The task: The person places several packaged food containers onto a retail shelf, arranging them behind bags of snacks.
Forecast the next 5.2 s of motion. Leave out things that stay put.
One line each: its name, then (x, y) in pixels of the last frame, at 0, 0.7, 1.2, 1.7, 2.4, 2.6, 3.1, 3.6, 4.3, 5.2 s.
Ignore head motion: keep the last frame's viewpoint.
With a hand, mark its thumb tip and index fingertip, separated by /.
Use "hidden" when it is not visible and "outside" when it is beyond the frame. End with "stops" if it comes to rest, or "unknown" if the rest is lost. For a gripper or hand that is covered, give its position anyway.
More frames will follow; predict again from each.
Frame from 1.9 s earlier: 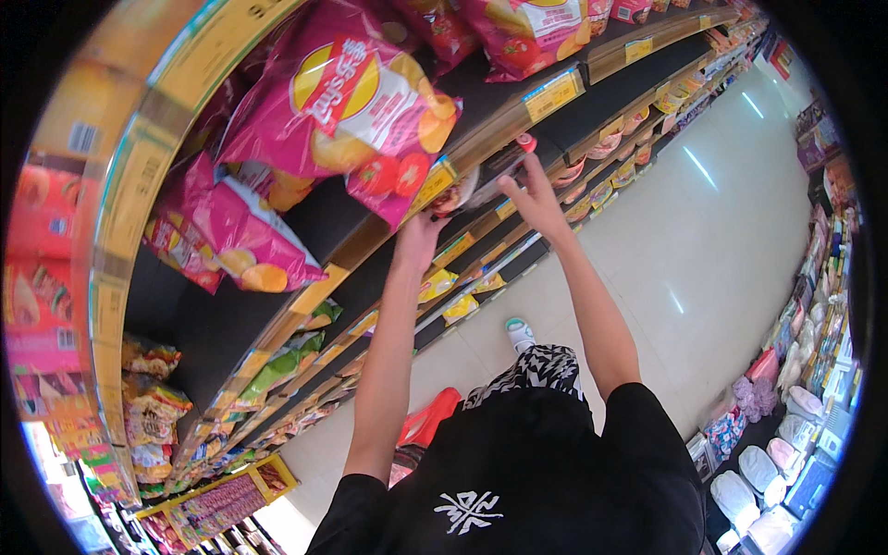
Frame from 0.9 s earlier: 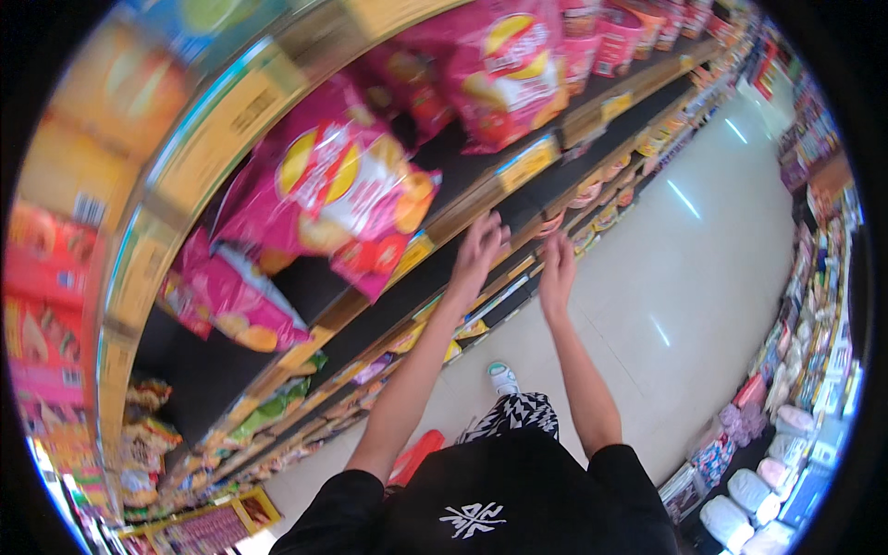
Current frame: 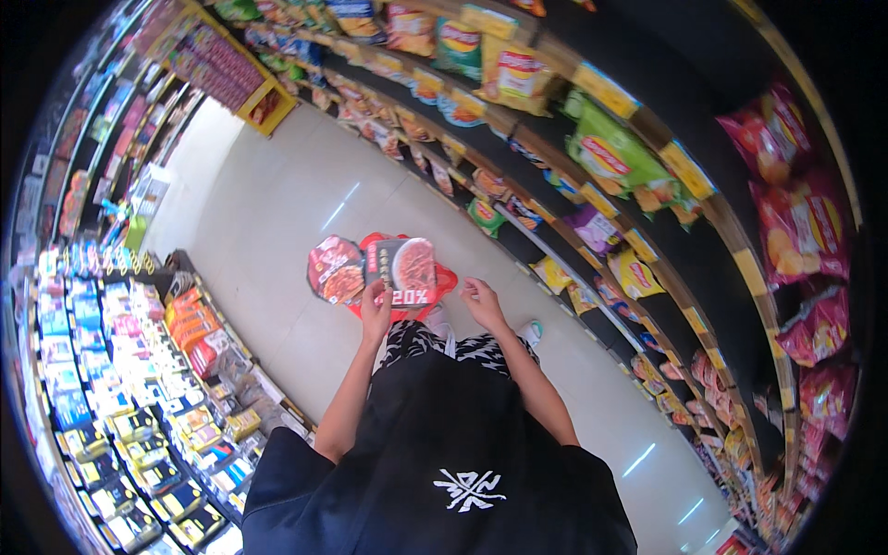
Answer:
square gray and red rice box marked 20%: (401, 272) (403, 269) (473, 275) (627, 308) (734, 321) (732, 317) (739, 322) stops
dark red braised beef rice bowl: (336, 269) (336, 269) (336, 269) (336, 269) (336, 269) (336, 269) (336, 269) (336, 269) (337, 271) (371, 264)
left hand: (392, 290)/(384, 282) (386, 298)/(380, 289) (442, 304)/(440, 293) (565, 323)/(579, 305) (718, 317)/(720, 285) (716, 318)/(717, 285) (581, 315)/(587, 295) (404, 325)/(395, 309) (320, 293)/(322, 291) (350, 287)/(348, 280)
right hand: (462, 291)/(466, 279) (436, 296)/(440, 269) (502, 315)/(515, 284) (621, 354)/(645, 340) (736, 337)/(742, 334) (734, 332)/(740, 329) (632, 322)/(640, 321) (456, 302)/(458, 289) (368, 271)/(383, 247) (416, 283)/(414, 257)

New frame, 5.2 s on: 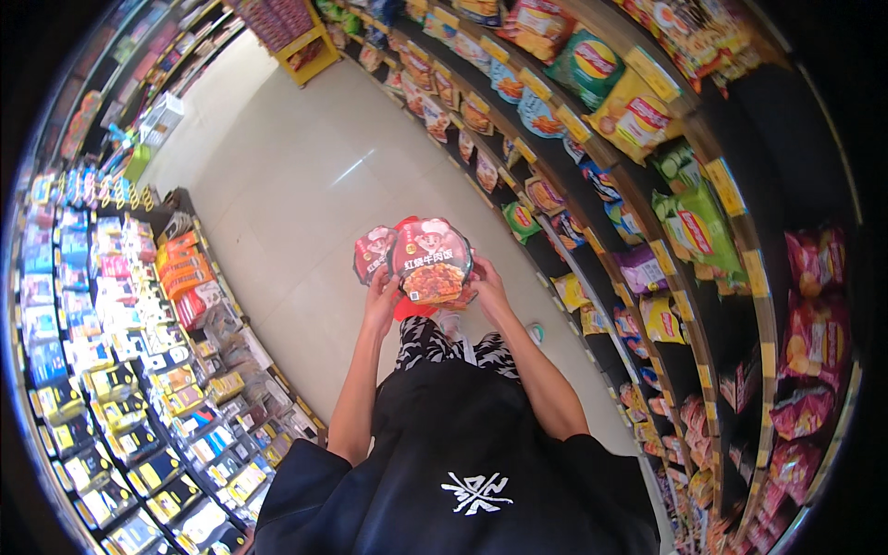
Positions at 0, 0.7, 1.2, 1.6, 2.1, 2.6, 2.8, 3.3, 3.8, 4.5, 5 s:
dark red braised beef rice bowl: (431, 261) (650, 323) (739, 392) (740, 395) (741, 419) hidden hidden hidden hidden hidden hidden
pink claypot rice bowl: (455, 273) (455, 273) (455, 273) (455, 273) (455, 273) (455, 273) (455, 273) (455, 273) (455, 273) (453, 274) (473, 289)
left hand: (397, 278)/(392, 267) (601, 310)/(605, 283) (721, 364)/(731, 341) (742, 353)/(741, 349) (743, 387)/(741, 386) (741, 422)/(736, 409) (736, 430)/(738, 409) (601, 352)/(603, 338) (447, 296)/(432, 299) (438, 285)/(423, 279) (452, 298)/(438, 294)
right hand: (469, 288)/(469, 259) (621, 372)/(653, 348) (710, 406)/(733, 412) (725, 399)/(741, 405) (729, 421)/(739, 426) (731, 424)/(738, 427) (731, 426)/(737, 428) (660, 366)/(669, 363) (519, 326)/(522, 311) (470, 286)/(478, 274) (503, 309)/(503, 291)

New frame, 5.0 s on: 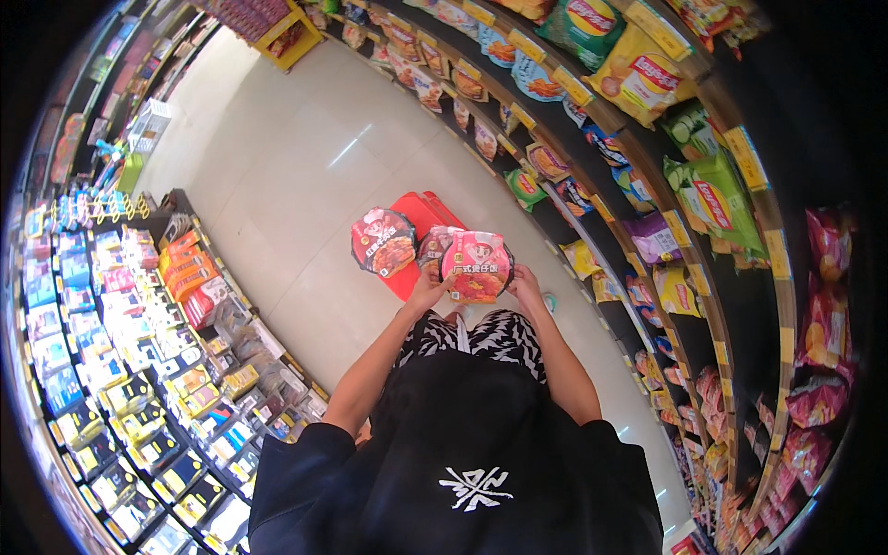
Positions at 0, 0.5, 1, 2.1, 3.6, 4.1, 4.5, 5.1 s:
pink claypot rice bowl: (476, 266) (582, 286) (726, 351) (755, 357) stops
dark red braised beef rice bowl: (383, 241) (383, 241) (383, 241) (383, 241) (381, 243) (427, 273) (584, 296) (743, 370)
left hand: (455, 277)/(441, 273) (545, 285)/(535, 269) (701, 337)/(700, 319) (668, 330)/(678, 313) (366, 252)/(365, 255) (402, 279)/(395, 274) (540, 287)/(530, 263) (725, 344)/(733, 313)
right hand: (509, 285)/(508, 266) (600, 330)/(606, 304) (713, 386)/(725, 372) (700, 355)/(707, 357) (412, 239)/(414, 231) (480, 289)/(468, 269) (593, 345)/(613, 300) (698, 374)/(729, 374)

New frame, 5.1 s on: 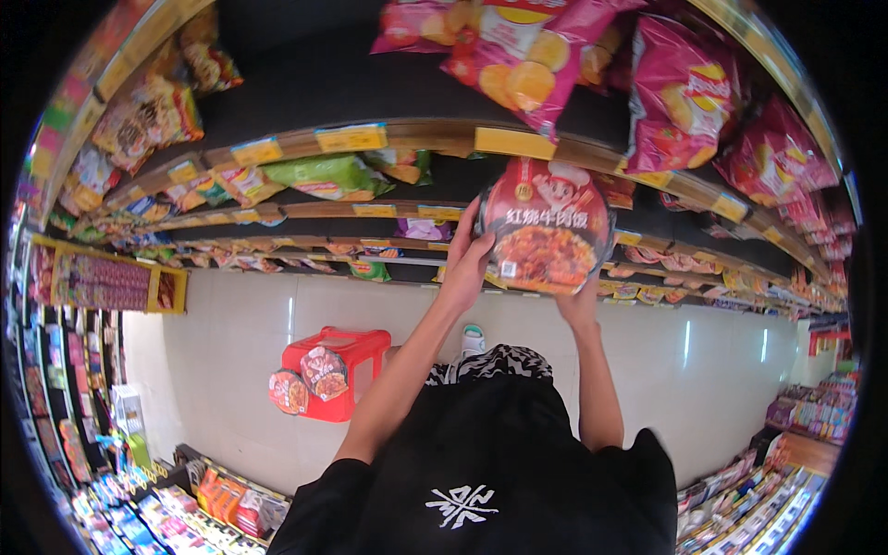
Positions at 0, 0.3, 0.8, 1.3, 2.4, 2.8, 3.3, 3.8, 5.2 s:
dark red braised beef rice bowl: (545, 226) (635, 200) (641, 191) (643, 185) stops
left hand: (490, 236)/(480, 200) (541, 182)/(532, 155) (552, 154)/(553, 154) (551, 144)/(557, 139) (550, 151)/(549, 146) stops
right hand: (541, 278)/(580, 235) (586, 227)/(621, 193) (602, 194)/(617, 184) (602, 185)/(614, 178) (603, 187)/(615, 177) (594, 187)/(612, 175) (584, 191)/(617, 175) stops

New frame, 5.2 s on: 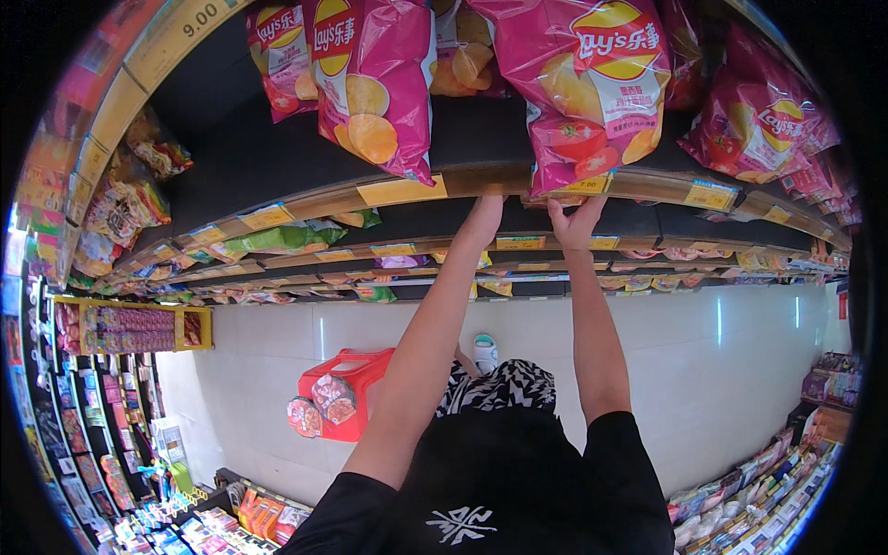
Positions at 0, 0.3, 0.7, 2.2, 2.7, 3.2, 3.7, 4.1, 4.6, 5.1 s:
dark red braised beef rice bowl: (333, 398) (333, 398) (333, 398) (333, 398) (333, 398) (348, 401) (372, 377) (387, 347) (440, 248) (478, 206)
left hand: (492, 166)/(501, 158) (499, 166)/(510, 157) (532, 166)/(543, 159) (374, 429)/(379, 433) (346, 414)/(348, 421) (350, 410)/(358, 418) (369, 392)/(374, 400) (365, 360)/(369, 371) (399, 257)/(400, 271) (458, 228)/(449, 226)
right hand: (548, 200)/(588, 174) (549, 199)/(595, 175) (559, 195)/(618, 186) (404, 371)/(399, 359) (360, 382)/(369, 371) (372, 386)/(381, 377) (411, 363)/(404, 351) (440, 337)/(435, 325) (496, 256)/(512, 215) (509, 204)/(522, 185)

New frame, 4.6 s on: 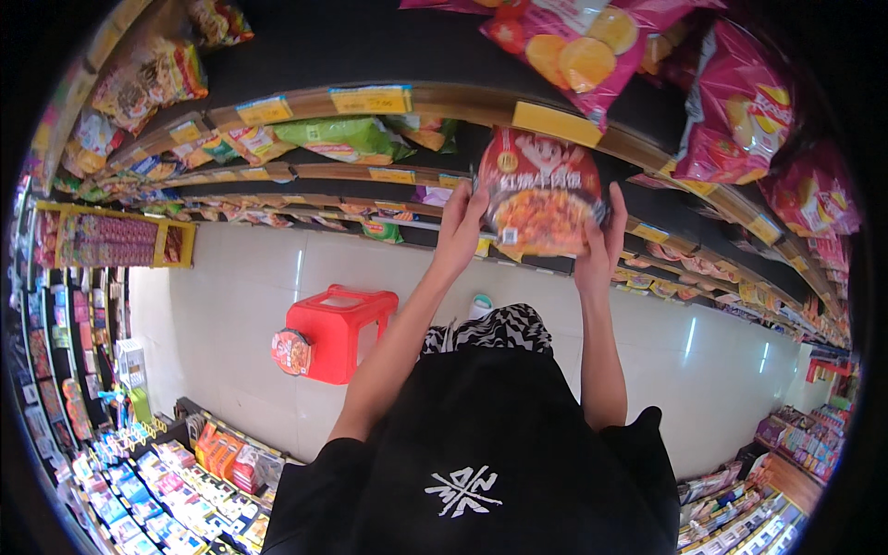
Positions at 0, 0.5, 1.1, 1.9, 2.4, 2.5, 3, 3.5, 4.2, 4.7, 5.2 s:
dark red braised beef rice bowl: (541, 194) (569, 165) (583, 164) (583, 164) (583, 164) (583, 164) (583, 164) (583, 164) (583, 164) (583, 164) hidden
orange curry beef rice bowl: (291, 351) (291, 351) (291, 351) (291, 351) (293, 348) (300, 347) (361, 315) (392, 256) (498, 211) (541, 167) (575, 159)
left hand: (481, 192)/(475, 207) (545, 180)/(533, 176) (405, 323)/(393, 313) (318, 377)/(321, 384) (291, 357)/(304, 364) (296, 356)/(307, 363) (351, 331)/(356, 331) (360, 260)/(369, 264) (402, 186)/(413, 189) (444, 132)/(469, 117) (499, 120)/(524, 109)
right hand: (589, 219)/(608, 186) (598, 174)/(609, 160) (497, 269)/(504, 255) (338, 331)/(339, 322) (306, 334)/(315, 321) (315, 332)/(320, 324) (400, 311)/(397, 290) (440, 324)/(477, 237) (489, 277)/(564, 196) (531, 204)/(611, 149) (553, 189)/(611, 151)

